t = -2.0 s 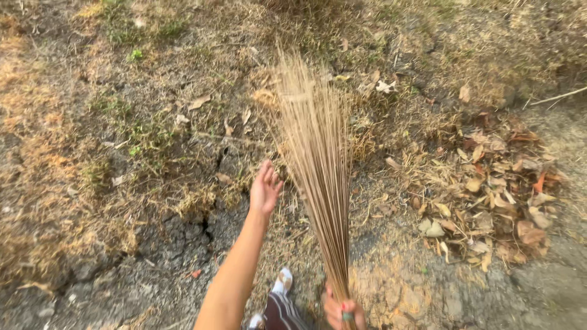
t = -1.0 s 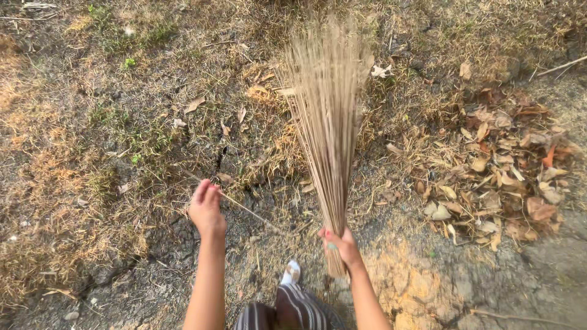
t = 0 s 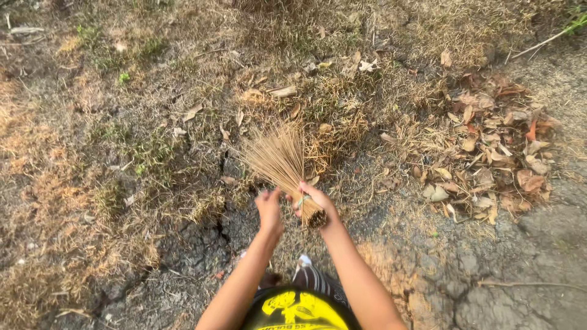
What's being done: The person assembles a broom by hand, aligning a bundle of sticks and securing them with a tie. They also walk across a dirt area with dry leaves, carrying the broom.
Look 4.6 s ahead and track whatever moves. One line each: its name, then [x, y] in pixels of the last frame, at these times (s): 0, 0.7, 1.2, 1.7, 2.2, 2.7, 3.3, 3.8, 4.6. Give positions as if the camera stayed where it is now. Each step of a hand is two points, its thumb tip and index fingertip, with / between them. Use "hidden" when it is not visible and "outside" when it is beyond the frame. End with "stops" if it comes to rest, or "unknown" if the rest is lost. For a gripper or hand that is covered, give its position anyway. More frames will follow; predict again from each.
stick broom with teal tie: [290, 174] [283, 180] [265, 143] [272, 140] [270, 143] [268, 150] [272, 145] [269, 145] [295, 151]
single thin broom stick: hidden hidden [354, 104] [289, 130] [286, 138] hidden hidden hidden hidden
left hand: [279, 188]/[275, 192] [289, 187]/[292, 189] [282, 201]/[286, 189] [280, 229]/[282, 212] [280, 236]/[278, 215] [278, 236]/[278, 218] [281, 239]/[280, 220] [278, 235]/[278, 217] [291, 225]/[270, 188]
right hand: [301, 181]/[298, 189] [295, 186]/[285, 194] [320, 181]/[317, 181] [298, 168]/[295, 171] [288, 198]/[287, 203] [288, 212]/[287, 219] [289, 202]/[292, 214] [286, 226]/[289, 236] [281, 193]/[288, 187]

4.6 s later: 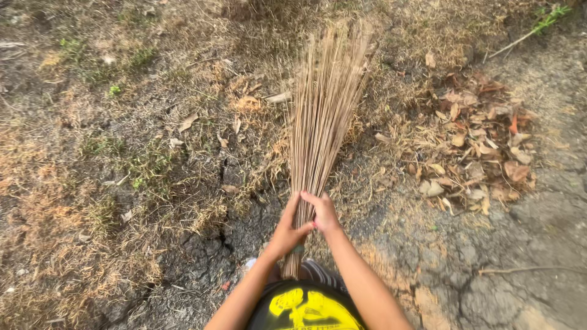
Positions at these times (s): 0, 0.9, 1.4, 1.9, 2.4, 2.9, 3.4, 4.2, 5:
left hand: [315, 224]/[292, 189] [304, 208]/[299, 190] [305, 213]/[299, 195] [306, 209]/[301, 195] [307, 208]/[308, 196] [306, 209]/[307, 196] [304, 204]/[306, 196] [299, 211]/[298, 198] [300, 204]/[303, 193]
right hand: [301, 194]/[305, 188] [310, 183]/[319, 186] [314, 186]/[325, 195] [317, 185]/[326, 187] [310, 170]/[317, 180] [308, 173]/[312, 177] [314, 176]/[315, 181] [322, 180]/[326, 188] [321, 170]/[316, 172]

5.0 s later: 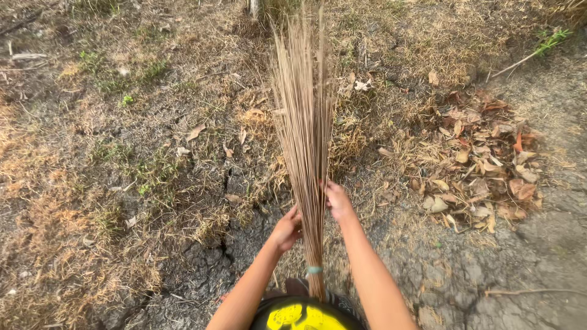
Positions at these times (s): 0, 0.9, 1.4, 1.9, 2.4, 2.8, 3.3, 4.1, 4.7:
stick broom with teal tie: [308, 163] [322, 169] [310, 169] [269, 182] [203, 226] [272, 202] [225, 209] [285, 162] [213, 184]
left hand: [300, 213]/[304, 203] [320, 258]/[312, 225] [313, 263]/[312, 232] [286, 243]/[265, 218] [173, 248]/[193, 231] [177, 241]/[203, 224] [185, 233]/[209, 219] [186, 215]/[209, 204] [181, 191]/[198, 179]
right hand: [322, 180]/[318, 183] [321, 196]/[327, 210] [321, 192]/[325, 194] [279, 234]/[273, 241] [229, 274]/[231, 280] [265, 245]/[264, 246] [246, 273]/[247, 274] [254, 209]/[257, 207] [230, 217]/[232, 218]

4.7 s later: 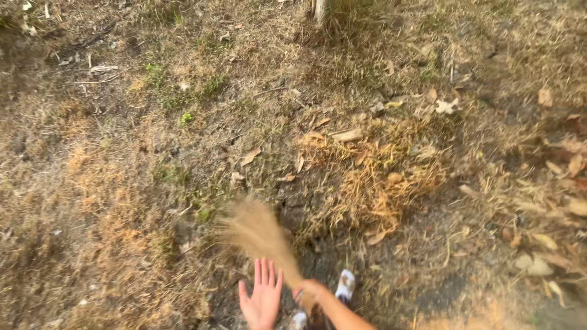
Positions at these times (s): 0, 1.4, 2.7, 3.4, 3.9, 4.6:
stick broom with teal tie: [271, 248] [354, 172] [378, 156] [343, 162] [488, 185] [411, 161]
left hand: [239, 278]/[258, 258] [272, 227]/[288, 212] [301, 194]/[321, 180] [356, 171]/[370, 168] [391, 167]/[406, 166] [383, 172]/[395, 167]
right hand: [289, 292]/[291, 294] [346, 213]/[347, 215] [352, 185]/[352, 188] [363, 200]/[361, 200] [434, 218]/[437, 220] [410, 202]/[406, 207]

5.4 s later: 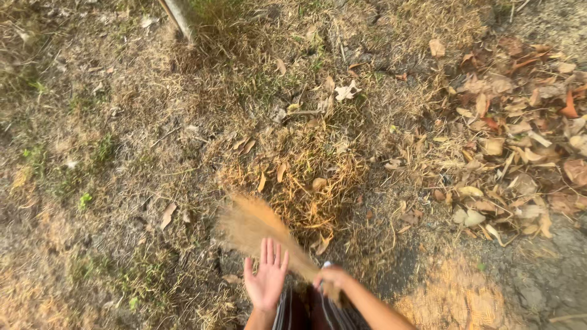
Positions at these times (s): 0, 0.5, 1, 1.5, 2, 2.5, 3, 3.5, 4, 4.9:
stick broom with teal tie: [273, 240] [341, 198] [282, 244] [378, 242] [307, 281] [373, 252] [322, 290] [382, 267] outside outside
left hand: [246, 257]/[265, 238] [238, 271]/[255, 249] [256, 257]/[277, 239] [276, 266]/[300, 252] [276, 298]/[300, 285] [268, 319]/[293, 302] outside/[296, 319] outside outside outside
right hand: [310, 282]/[311, 281] [301, 271]/[305, 267] [311, 300]/[316, 308] [348, 309]/[345, 312] outside [330, 316]/[332, 310] outside [343, 329]/[352, 325] outside outside

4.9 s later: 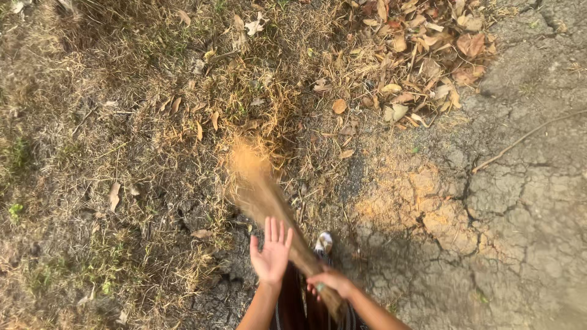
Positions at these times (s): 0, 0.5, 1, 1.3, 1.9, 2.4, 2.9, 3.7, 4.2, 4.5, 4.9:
stick broom with teal tie: [277, 220] [339, 207] [294, 217] [297, 225] [318, 210] [302, 263] [396, 143] [362, 164] [405, 110] [397, 117] [364, 130]
left hand: [253, 235]/[269, 217] [267, 246]/[280, 228] [268, 259]/[282, 238] [260, 265]/[274, 244] [248, 286]/[261, 263] [269, 252]/[282, 232] [323, 196]/[337, 183] [338, 172]/[348, 160] [341, 164]/[352, 150] [341, 152]/[352, 141] [335, 134]/[348, 127]
right hand: [306, 280]/[308, 275] [333, 241]/[333, 243] [314, 290]/[310, 284] [313, 266]/[311, 269] [317, 286]/[327, 262] [323, 289]/[322, 288] [396, 192]/[404, 192] [383, 184]/[382, 189] [400, 161]/[401, 159] [395, 168]/[397, 160] [385, 163]/[385, 166]

